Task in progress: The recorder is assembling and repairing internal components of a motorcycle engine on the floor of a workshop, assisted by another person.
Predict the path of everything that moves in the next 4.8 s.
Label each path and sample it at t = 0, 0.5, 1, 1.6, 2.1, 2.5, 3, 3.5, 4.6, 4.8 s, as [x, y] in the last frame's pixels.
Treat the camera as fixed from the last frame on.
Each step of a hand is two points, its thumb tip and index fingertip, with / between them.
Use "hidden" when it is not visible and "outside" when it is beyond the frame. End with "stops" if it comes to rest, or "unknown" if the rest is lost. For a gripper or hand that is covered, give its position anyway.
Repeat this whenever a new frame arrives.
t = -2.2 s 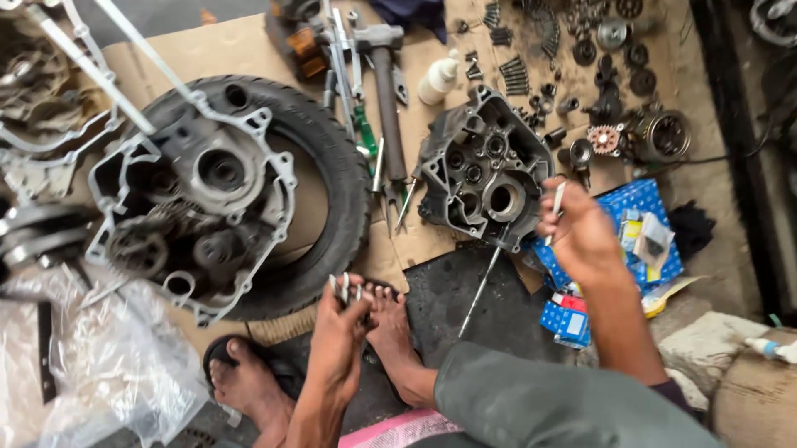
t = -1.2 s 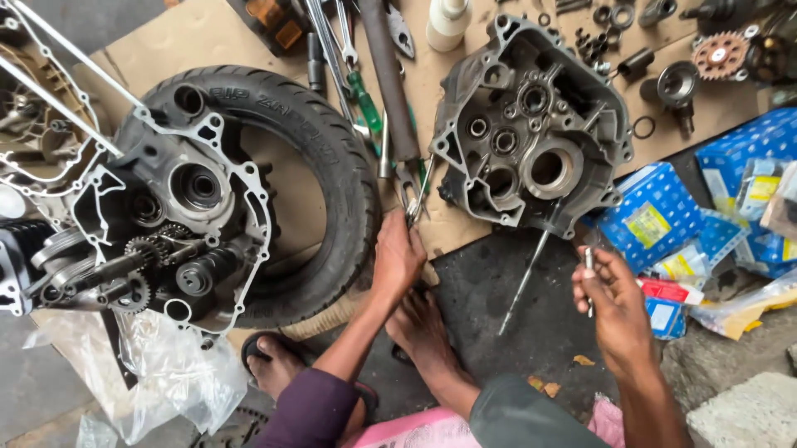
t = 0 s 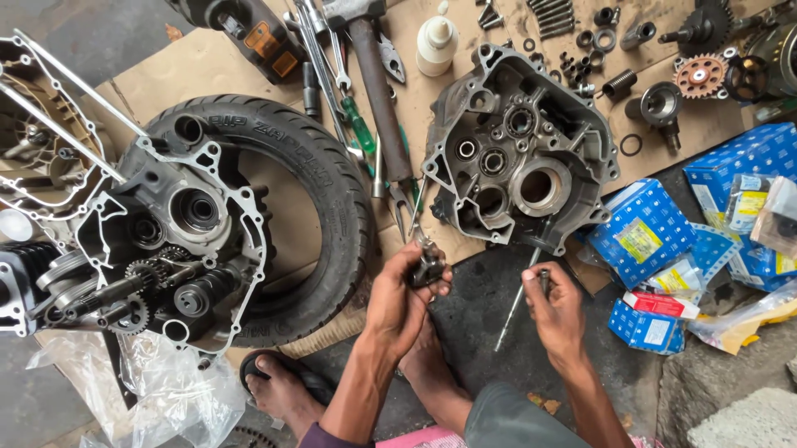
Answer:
dark grey crankcase half with one long stud: [519, 152] [519, 152] [519, 152] [519, 152] [519, 152] [519, 152] [519, 152] [527, 171] [580, 244] [542, 268]
short steel shaft: [544, 284] [547, 286] [546, 285] [556, 239] [574, 262] [590, 283] [565, 324] [571, 358] hidden hidden
metal gear shift fork: [422, 266] [372, 126] [377, 184] [157, 404] [165, 405] [172, 405] [172, 405] [172, 405] hidden hidden
metal gear shift fork: [431, 264] [383, 127] [400, 185] hidden hidden hidden hidden hidden hidden hidden
left hand: [418, 247]/[431, 250] [386, 140]/[372, 122] [415, 196]/[408, 185] [182, 392]/[167, 393] [211, 381]/[166, 381] [451, 382]/[458, 346] [539, 335]/[534, 329] [481, 316]/[502, 259] [542, 368]/[569, 296] [547, 399]/[519, 293]
right hand: [525, 275]/[525, 280] [524, 280]/[525, 284] [524, 283]/[525, 283] [539, 238]/[546, 246] [517, 237]/[525, 243] [567, 276]/[576, 287] [551, 310]/[543, 318] [547, 341]/[566, 316] [780, 418]/[753, 397] [761, 323]/[715, 320]

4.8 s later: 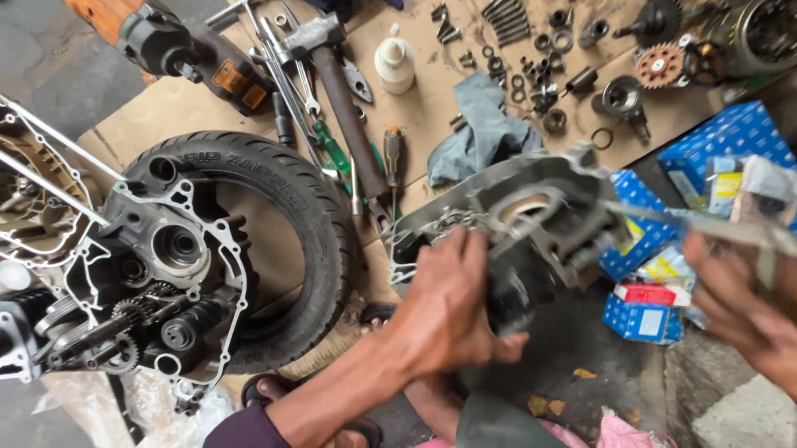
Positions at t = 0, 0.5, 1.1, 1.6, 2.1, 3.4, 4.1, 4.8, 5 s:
dark grey crankcase half with one long stud: [511, 230] [431, 183] [411, 180] [414, 173] [412, 174] [412, 175] [409, 174] [426, 168] [468, 156]
short steel shaft: hidden [595, 209] [521, 223] [476, 225] [445, 239] [452, 225] [470, 218] [465, 217] [536, 216]
left hand: [514, 351]/[478, 252] [414, 230]/[375, 143] [365, 173]/[346, 121] [367, 171]/[347, 121] [368, 173]/[351, 122] [372, 180]/[354, 124] [376, 163]/[361, 117] [405, 176]/[369, 108] [464, 217]/[417, 150]
right hand: [747, 257]/[697, 260] [611, 191]/[590, 177] [523, 220]/[533, 213] [478, 227]/[485, 217] [449, 245]/[456, 237] [453, 234]/[459, 221] [474, 218]/[480, 208] [471, 215]/[477, 204] [549, 207]/[557, 197]

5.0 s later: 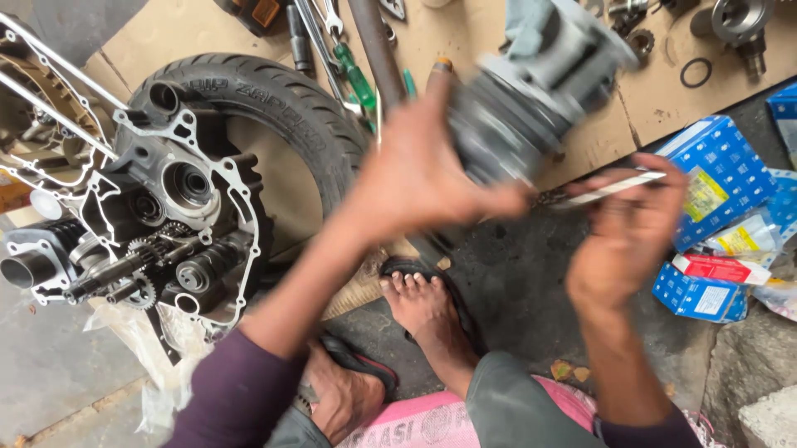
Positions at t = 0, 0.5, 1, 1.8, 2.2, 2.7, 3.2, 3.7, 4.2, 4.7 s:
dark grey crankcase half with one long stud: [529, 106] [570, 153] [551, 139] [544, 148] [542, 151] [543, 152] [509, 137] stops
short steel shaft: [608, 190] [765, 225] [554, 322] [530, 155] [555, 149] [551, 151] [537, 151] [562, 147] [577, 120] [535, 139]
left hand: [517, 195]/[462, 98] [576, 278]/[613, 215] [523, 243]/[563, 217] [500, 252]/[541, 235] [500, 258]/[544, 233] [502, 260]/[545, 232] [501, 299]/[528, 244] [444, 258]/[416, 230] [476, 262]/[445, 220] [476, 248]/[449, 215]
right hand: [628, 182]/[640, 167] outside [576, 303]/[563, 289] [539, 156]/[549, 142] [559, 152]/[570, 139] [563, 152]/[563, 139] [547, 165]/[556, 128] [578, 145]/[585, 137] [585, 149]/[595, 121] [536, 148]/[534, 121]

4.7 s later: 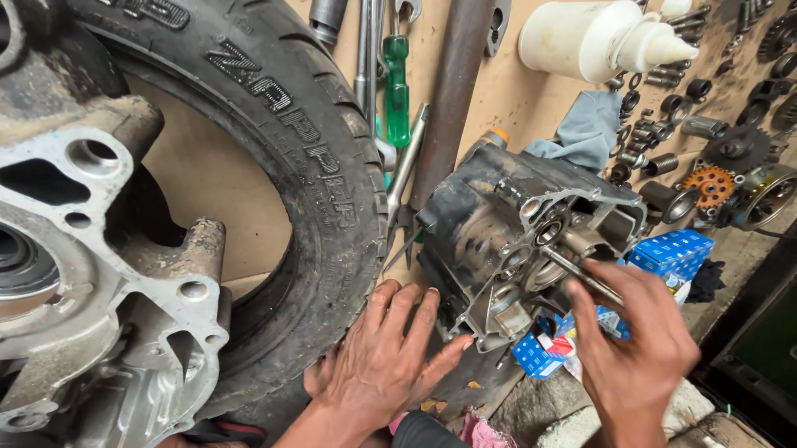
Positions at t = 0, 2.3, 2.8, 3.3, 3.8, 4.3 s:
yellow-green rag: hidden outside [615, 233] outside outside outside
left hand: [462, 348]/[430, 293] outside outside/[509, 409] outside outside outside
right hand: [576, 282]/[591, 262] outside [582, 233]/[593, 222] unknown

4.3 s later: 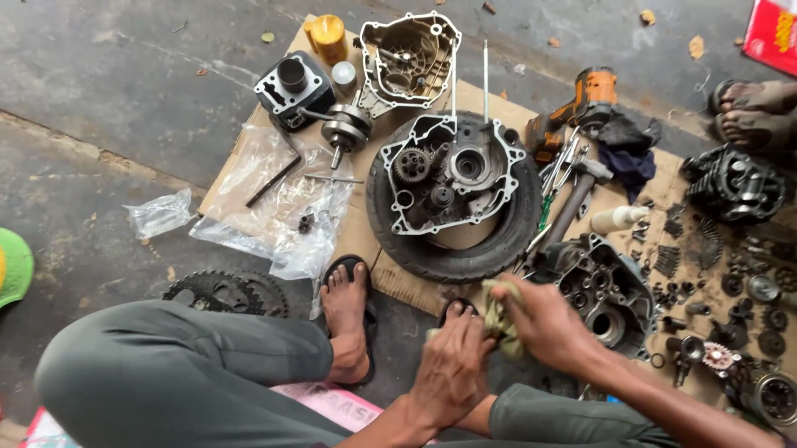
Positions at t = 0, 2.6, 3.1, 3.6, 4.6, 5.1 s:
metal gear shift fork: [305, 224] hidden hidden [444, 251] [426, 207] [430, 205]
metal gear shift fork: hidden hidden hidden [456, 254] [447, 204] [447, 211]
left hand: [488, 342]/[480, 321] [300, 200]/[295, 184] [309, 199]/[292, 185] [456, 259]/[448, 256] [444, 216]/[433, 215] [452, 217]/[434, 216]
right hand: [498, 297]/[499, 301] [571, 307]/[541, 277] [492, 331]/[474, 312] [460, 276]/[469, 252] [455, 213]/[444, 208] [454, 219]/[444, 211]

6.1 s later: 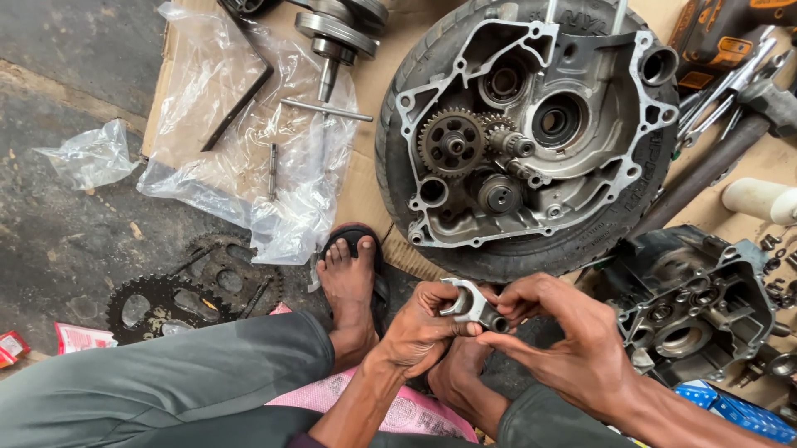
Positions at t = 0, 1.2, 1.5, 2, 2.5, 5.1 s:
metal gear shift fork: [458, 302] [484, 314] [455, 310] [440, 375] [411, 409] outside
metal gear shift fork: [487, 314] [539, 304] [545, 303] [509, 381] [459, 398] outside
left hand: [480, 332]/[488, 306] [461, 310]/[500, 297] [470, 322]/[473, 299] [479, 393]/[481, 362] [442, 411]/[429, 420] outside
right hand: [488, 341]/[506, 297] [546, 322]/[519, 290] [553, 320]/[529, 298] [516, 396]/[491, 367] [474, 401]/[449, 400] outside

